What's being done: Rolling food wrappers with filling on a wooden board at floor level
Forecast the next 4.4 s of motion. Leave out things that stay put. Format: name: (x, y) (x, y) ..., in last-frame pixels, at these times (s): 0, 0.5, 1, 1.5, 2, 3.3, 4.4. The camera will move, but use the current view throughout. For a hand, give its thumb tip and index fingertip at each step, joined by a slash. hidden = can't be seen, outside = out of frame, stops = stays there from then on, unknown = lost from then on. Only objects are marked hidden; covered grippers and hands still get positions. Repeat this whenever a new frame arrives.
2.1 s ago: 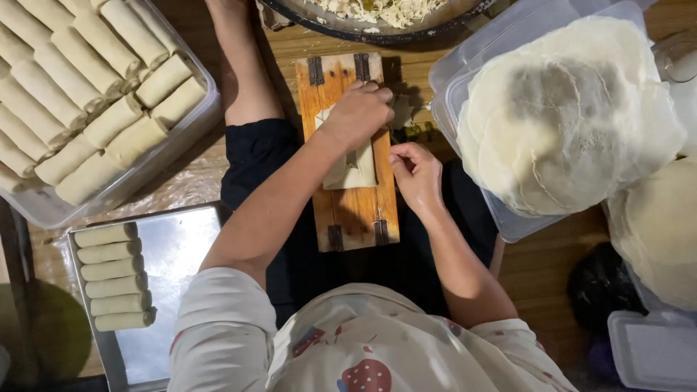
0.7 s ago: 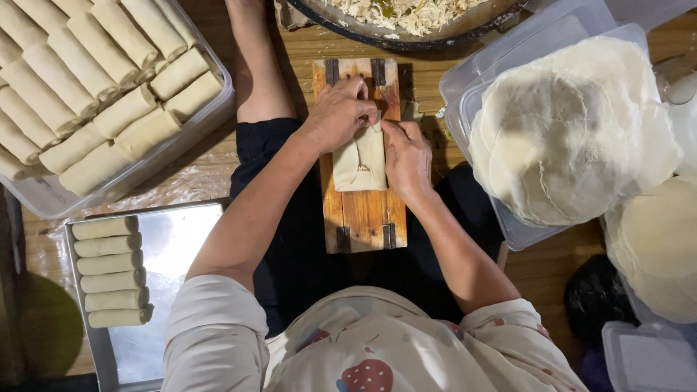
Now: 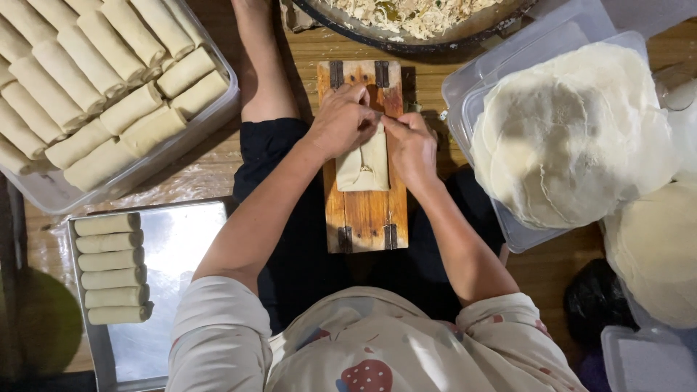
pale spring roll (folded wrapper with filling): (362, 152) (358, 150) (350, 145) (348, 148) (349, 147) (353, 110) (342, 153)
left hand: (374, 130)/(368, 131) (359, 121)/(364, 119) (345, 176)/(340, 178) (344, 178)/(340, 173) (347, 185)/(343, 162) (346, 132)/(344, 100) (337, 158)/(321, 119)
right hand: (398, 134)/(380, 123) (382, 173)/(386, 154) (366, 182)/(369, 178) (364, 178)/(365, 173) (360, 182)/(361, 158) (362, 134)/(363, 101) (346, 169)/(345, 144)

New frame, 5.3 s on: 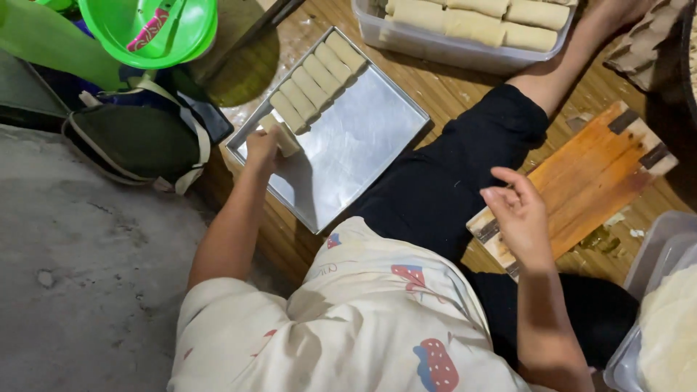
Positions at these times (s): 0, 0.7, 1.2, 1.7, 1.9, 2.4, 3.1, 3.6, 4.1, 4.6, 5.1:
pale spring roll (folded wrapper with filling): (281, 135) (281, 122) hidden hidden hidden hidden hidden hidden (295, 121) stops
thin pale spring roll wrapper: hidden hidden hidden outside outside outside outside outside outside (522, 222) (571, 218)
left hand: (276, 126)/(271, 131) (311, 131)/(275, 104) unknown
right hand: (486, 195)/(495, 170) (496, 209)/(502, 186) (641, 325)/(641, 319) outside outside outside outside outside outside (623, 245)/(591, 220) (644, 277)/(653, 277)

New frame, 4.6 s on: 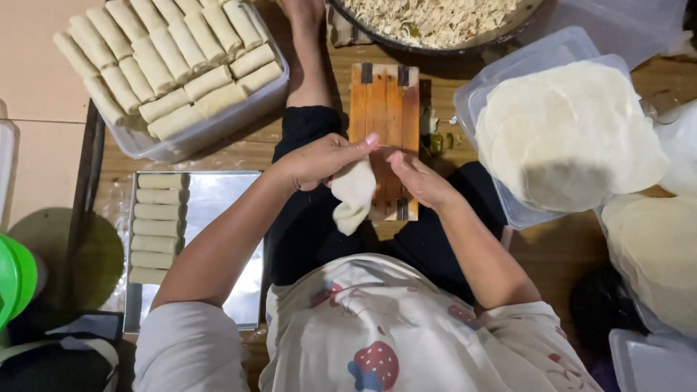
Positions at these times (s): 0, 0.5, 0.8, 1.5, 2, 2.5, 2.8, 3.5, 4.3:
thin pale spring roll wrapper: (354, 191) (376, 162) (395, 163) (382, 115) (382, 134) (387, 158) stops
pinch of shredded filling: hidden hidden hidden hidden hidden hidden (457, 3) outside (386, 178)
left hand: (367, 141)/(355, 174) (353, 177)/(354, 161) (362, 139)/(369, 131) (360, 122)/(372, 114) (362, 152)/(366, 137) (364, 150)/(353, 118) (364, 147)/(353, 117) (368, 169)/(328, 144) (378, 209)/(346, 174)
right hand: (397, 155)/(377, 155) (403, 169)/(407, 164) (431, 152)/(426, 140) (414, 124)/(409, 117) (412, 154)/(403, 140) (462, 16)/outside (462, 11)/(461, 5) outside (391, 187)/(388, 172)

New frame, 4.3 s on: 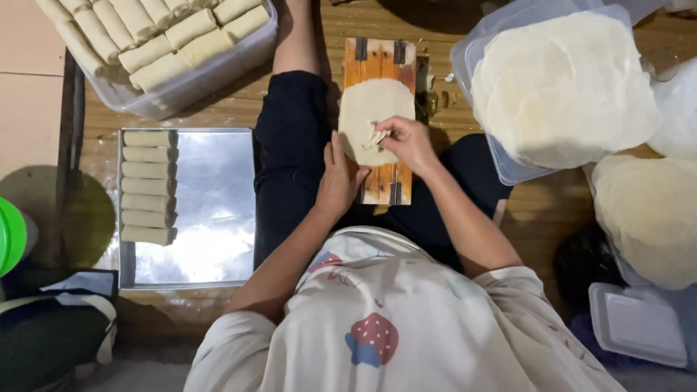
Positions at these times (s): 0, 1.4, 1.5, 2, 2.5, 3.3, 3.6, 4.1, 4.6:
left hand: (366, 169)/(332, 131) (363, 140)/(368, 118) (361, 134)/(360, 118) (379, 149)/(378, 125) (384, 145)/(379, 113) (369, 146)/(371, 130) (368, 138)/(369, 125) (371, 153)/(371, 159) (371, 153)/(373, 158)
right hand: (380, 146)/(376, 128) (388, 135)/(385, 129) (386, 133)/(383, 126) (387, 129)/(385, 126) (419, 49)/(419, 41) (375, 150)/(376, 127) (369, 157)/(376, 121) (386, 140)/(391, 124) (388, 150)/(392, 148)

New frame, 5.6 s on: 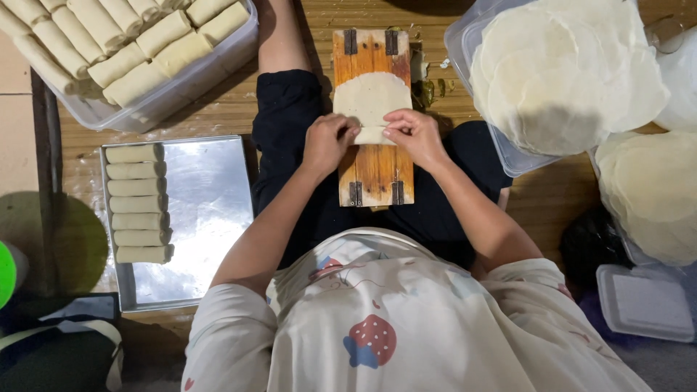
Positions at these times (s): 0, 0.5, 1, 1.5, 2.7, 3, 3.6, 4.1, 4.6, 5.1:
thin pale spring roll wrapper: (372, 110) (373, 108) (374, 113) (365, 111) (358, 117) (354, 117) (351, 114) (355, 115) (359, 116) (355, 108)
left hand: (357, 129)/(356, 133) (371, 157)/(383, 128) (389, 165)/(392, 138) (384, 161)/(391, 139) (379, 161)/(374, 127) (348, 153)/(322, 141) (339, 143)/(336, 143) (349, 145)/(348, 138) (360, 151)/(353, 132) (362, 148)/(341, 115)
right hand: (385, 135)/(385, 117) (388, 135)/(385, 119) (403, 131)/(405, 117) (396, 180)/(406, 156) (412, 172)/(421, 137) (361, 151)/(362, 143) (345, 130)/(343, 129) (345, 111)/(349, 93) (350, 115)/(354, 102) (373, 156)/(380, 138)

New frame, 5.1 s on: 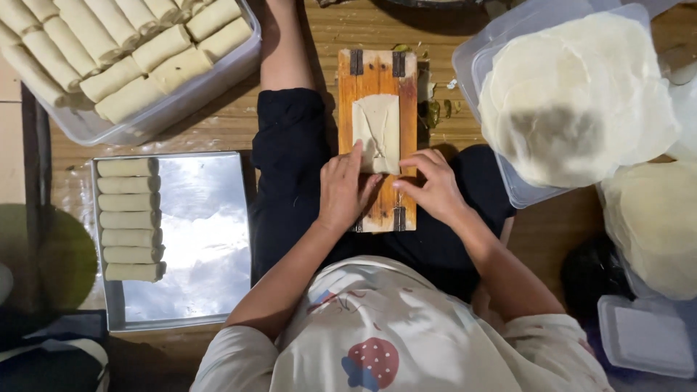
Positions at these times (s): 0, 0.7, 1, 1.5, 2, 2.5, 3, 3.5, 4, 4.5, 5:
thin pale spring roll wrapper: (376, 135) (380, 120) (380, 111) (383, 102) (382, 90) (376, 81) (370, 101) (368, 146) (372, 149) (298, 175) (139, 286)
left hand: (380, 176)/(361, 142) (373, 144)/(372, 141) (378, 135)/(372, 128) (375, 113)/(368, 100) (370, 80)/(365, 62) (369, 82)/(366, 69) (368, 121)/(363, 75) (351, 135)/(348, 142) (358, 164)/(356, 138) (287, 177)/(285, 170) (124, 285)/(126, 289)
right hand: (392, 184)/(400, 165) (401, 145)/(397, 145) (393, 138)/(394, 129) (397, 107)/(398, 95) (394, 88)/(395, 75) (391, 90)/(391, 75) (368, 137)/(378, 88) (382, 145)/(381, 141) (374, 163)/(380, 140) (314, 199)/(311, 168) (322, 205)/(317, 184)

